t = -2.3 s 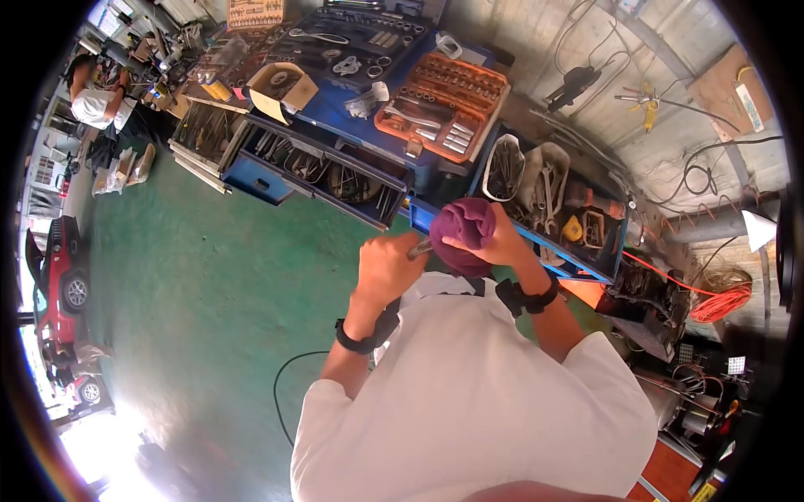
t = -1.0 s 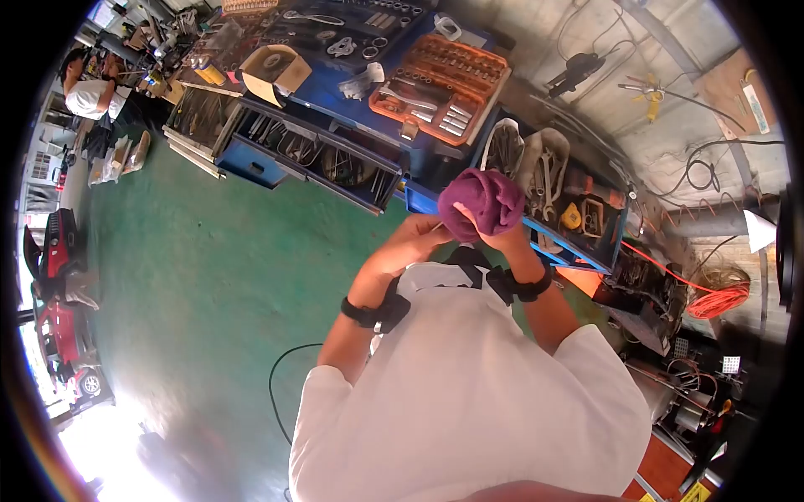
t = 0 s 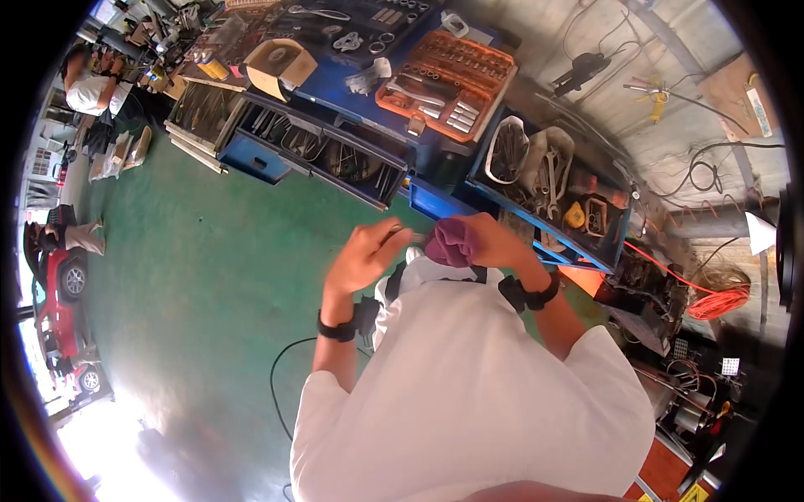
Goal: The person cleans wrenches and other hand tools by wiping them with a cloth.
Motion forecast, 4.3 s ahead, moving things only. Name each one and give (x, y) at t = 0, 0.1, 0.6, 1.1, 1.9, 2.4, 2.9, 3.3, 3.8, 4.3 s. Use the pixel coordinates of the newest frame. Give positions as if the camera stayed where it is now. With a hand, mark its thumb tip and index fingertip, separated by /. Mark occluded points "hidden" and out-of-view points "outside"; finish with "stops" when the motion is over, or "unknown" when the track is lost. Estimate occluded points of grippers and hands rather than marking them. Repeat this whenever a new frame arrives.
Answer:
purple cloth: (450, 242) (450, 248) (454, 251) (465, 183) (463, 189) (488, 192) (468, 210) (478, 211) (487, 216) (492, 208)
silver open-end wrench: (418, 240) (419, 239) (431, 235) (426, 231) (418, 223) (436, 237) (417, 234) (425, 227) stops
left hand: (404, 235)/(397, 243) (416, 239)/(404, 248) (434, 242)/(423, 244) (456, 234)/(444, 223) (423, 239)/(407, 249) (428, 260)/(409, 263) (398, 234)/(385, 255) (408, 227)/(392, 245) (405, 239)/(389, 250) (409, 241)/(393, 251)
right hand: (462, 251)/(444, 234) (466, 256)/(443, 236) (459, 263)/(442, 242) (443, 184)/(471, 159) (440, 185)/(463, 160) (474, 194)/(479, 170) (451, 226)/(454, 188) (455, 226)/(459, 189) (466, 243)/(463, 206) (474, 225)/(480, 184)

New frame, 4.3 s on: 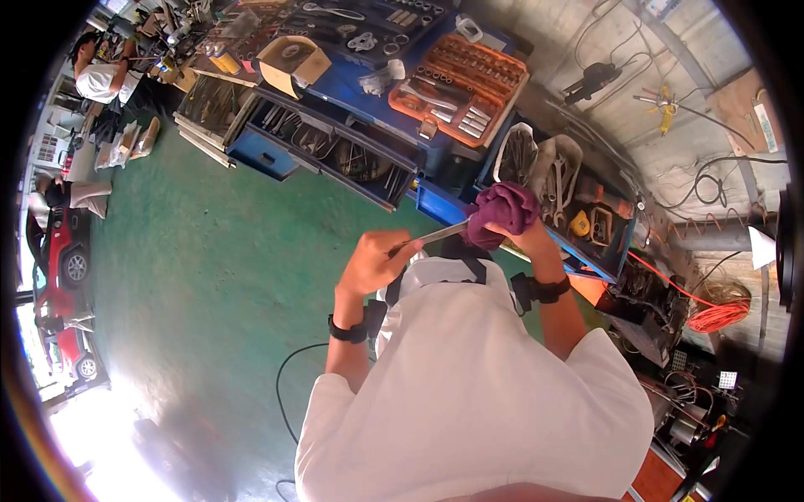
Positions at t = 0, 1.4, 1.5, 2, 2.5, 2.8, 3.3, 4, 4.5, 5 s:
purple cloth: (501, 213) (467, 252) (476, 252) (513, 223) (512, 205) (510, 175) (516, 206) (583, 255) (626, 308) (628, 300)
silver open-end wrench: (437, 235) (434, 253) (439, 254) (467, 234) (485, 188) (495, 160) (500, 193) (582, 232) (601, 252) (617, 269)
left hand: (418, 243)/(402, 252) (417, 246)/(399, 256) (420, 250)/(402, 261) (445, 231)/(421, 241) (485, 214)/(473, 190) (494, 204)/(490, 180) (492, 230)/(503, 202) (562, 271)/(571, 263) (605, 309)/(614, 298) (611, 263)/(605, 254)
right hand: (482, 229)/(490, 190) (468, 270)/(448, 239) (484, 259)/(459, 238) (511, 245)/(500, 217) (499, 224)/(494, 193) (487, 184)/(490, 154) (497, 216)/(506, 189) (568, 260)/(607, 223) (613, 306)/(644, 300) (624, 292)/(645, 300)

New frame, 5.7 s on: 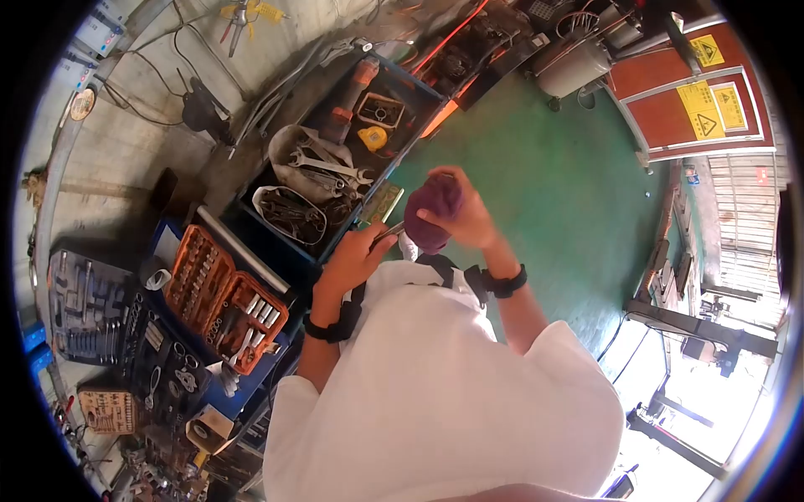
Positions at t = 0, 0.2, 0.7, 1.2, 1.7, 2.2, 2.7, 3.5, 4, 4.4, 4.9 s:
purple cloth: (432, 211) (445, 207) (451, 194) (482, 171) (421, 219) (406, 237) (414, 245) (417, 243) (416, 244) (411, 246) (375, 250)
silver open-end wrench: (393, 231) (403, 227) (403, 216) (305, 203) (286, 215) hidden hidden hidden hidden hidden hidden
left hand: (394, 239)/(384, 240) (397, 237)/(386, 238) (398, 228)/(389, 230) (317, 211)/(324, 217) (303, 219)/(295, 221) (311, 240)/(303, 238) (318, 227)/(305, 225) (327, 235)/(321, 237) (326, 235)/(318, 237) (327, 243)/(320, 245) (344, 245)/(336, 249)
right hand: (420, 216)/(434, 172) (435, 212)/(446, 168) (439, 203)/(447, 163) (477, 170)/(487, 140) (402, 197)/(404, 204) (378, 223)/(382, 222) (389, 230)/(394, 230) (392, 227)/(396, 228) (391, 228)/(396, 227) (386, 231)/(391, 232) (341, 231)/(350, 246)

